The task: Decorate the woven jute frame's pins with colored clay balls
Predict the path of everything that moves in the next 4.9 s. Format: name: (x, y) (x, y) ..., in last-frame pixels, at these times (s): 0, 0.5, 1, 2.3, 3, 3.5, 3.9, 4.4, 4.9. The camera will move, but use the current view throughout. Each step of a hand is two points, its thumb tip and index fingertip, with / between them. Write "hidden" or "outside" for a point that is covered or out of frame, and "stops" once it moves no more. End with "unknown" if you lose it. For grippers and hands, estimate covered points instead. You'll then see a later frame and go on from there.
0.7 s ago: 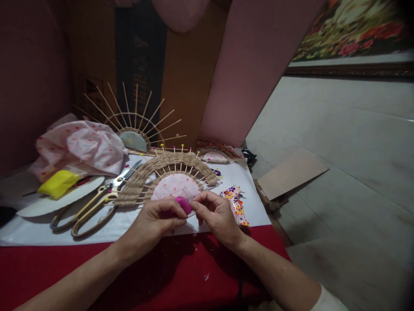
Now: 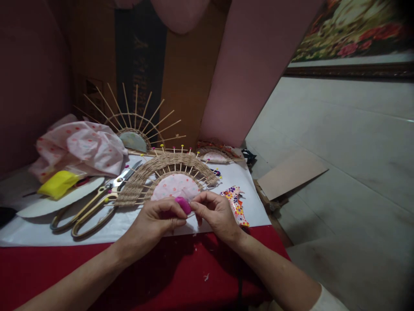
magenta clay packet: (183, 206) (184, 206) (186, 211) (183, 206) (178, 205) (175, 207) (172, 214) (166, 205) (165, 207)
left hand: (188, 221)/(185, 222) (188, 223)/(186, 224) (190, 227)/(186, 230) (189, 221)/(186, 223) (185, 205)/(179, 213) (181, 197)/(179, 209) (177, 192)/(176, 216) (168, 188)/(176, 202) (165, 185)/(175, 202)
right hand: (190, 204)/(192, 207) (191, 203)/(193, 205) (191, 204)/(193, 208) (191, 202)/(192, 204) (196, 200)/(194, 199) (192, 205)/(188, 204) (176, 203)/(175, 201) (169, 202)/(166, 196) (165, 204)/(161, 199)

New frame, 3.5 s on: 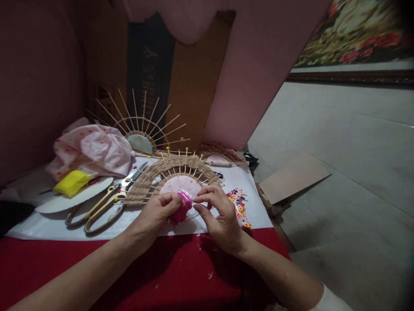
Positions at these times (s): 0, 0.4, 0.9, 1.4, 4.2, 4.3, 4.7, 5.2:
magenta clay packet: (181, 206) (179, 212) (173, 204) (172, 205) hidden hidden hidden hidden
left hand: (187, 197)/(185, 209) (183, 192)/(182, 215) (175, 188)/(182, 201) (173, 185)/(181, 202) unknown
right hand: (197, 205)/(193, 203) (183, 202)/(182, 201) (176, 201)/(173, 196) (173, 203)/(169, 198) (111, 203)/(112, 204) (112, 204)/(113, 205) (110, 204)/(112, 207) (114, 202)/(105, 210)

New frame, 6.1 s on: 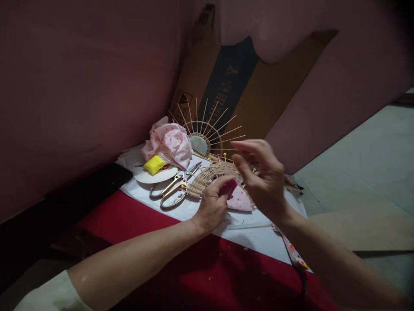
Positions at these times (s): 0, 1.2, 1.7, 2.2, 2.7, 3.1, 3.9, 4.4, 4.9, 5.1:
magenta clay packet: (228, 187) (269, 242) stops
left hand: (231, 187)/(237, 178) (181, 185)/(179, 190) (182, 186)/(181, 189) (180, 188)/(182, 191) (179, 190)/(181, 190) (182, 187)/(181, 189) (182, 190)/(182, 192) (187, 185)/(185, 190) stops
right hand: (232, 159)/(230, 148) (272, 251)/(269, 235) (273, 253)/(269, 239) stops

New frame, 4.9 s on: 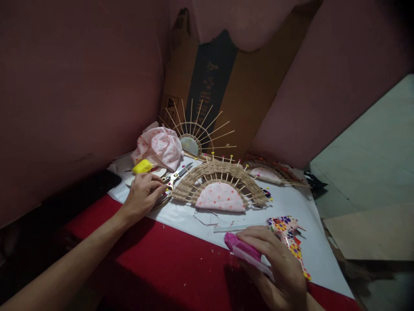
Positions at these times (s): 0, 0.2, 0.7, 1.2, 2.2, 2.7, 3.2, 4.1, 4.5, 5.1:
magenta clay packet: (243, 247) (242, 247) (243, 247) (242, 246) (231, 234) (228, 238) stops
woven jute fan frame with clay-tipped pins: (221, 181) (221, 181) (221, 181) (221, 181) (221, 181) (221, 181) (220, 178) (231, 154) (229, 157) (228, 157)
left hand: (167, 186)/(167, 192) (168, 187)/(167, 192) (166, 188)/(166, 192) (163, 184)/(164, 185) (157, 180)/(157, 180) (168, 190)/(169, 185) (181, 202)/(185, 193) (211, 175)/(213, 158) (210, 178)/(214, 164) (211, 181)/(215, 170)
right hand: (246, 256)/(238, 241) (246, 257)/(239, 242) (244, 256)/(238, 239) (246, 253)/(236, 238) (238, 232)/(234, 222) (258, 211)/(255, 210) (247, 197)/(255, 203) (256, 185)/(257, 184) (248, 189)/(247, 188) (249, 193)/(245, 190)

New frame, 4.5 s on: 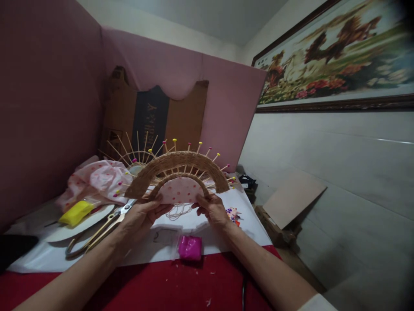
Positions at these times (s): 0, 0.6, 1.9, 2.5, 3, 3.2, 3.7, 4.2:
woven jute fan frame with clay-tipped pins: (179, 176) (178, 177) (188, 176) (186, 175) (204, 166) (191, 177) (183, 185) (183, 187)
left hand: (164, 198)/(166, 185) (166, 200)/(168, 190) (158, 194)/(158, 194) (155, 192)/(157, 194) (163, 197)/(163, 195) (169, 203)/(168, 206) (173, 213)/(172, 217) (173, 209)/(170, 212)
right hand: (196, 197)/(196, 197) (196, 198)/(195, 199) (202, 196)/(207, 200) (202, 196)/(203, 200) (213, 188)/(217, 190) (205, 195)/(209, 197) (198, 201)/(202, 203) (200, 200)/(200, 202)

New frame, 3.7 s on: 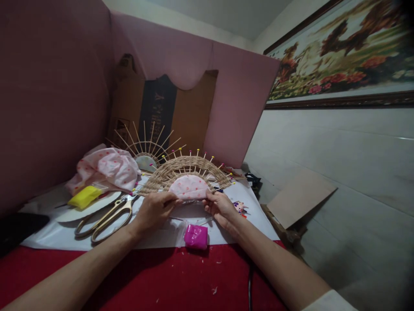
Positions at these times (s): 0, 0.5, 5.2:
left hand: (179, 201)/(177, 205) (178, 196)/(175, 200) (171, 195)/(177, 194)
right hand: (204, 191)/(208, 193) (205, 190)/(205, 192) (245, 161)/(245, 161)

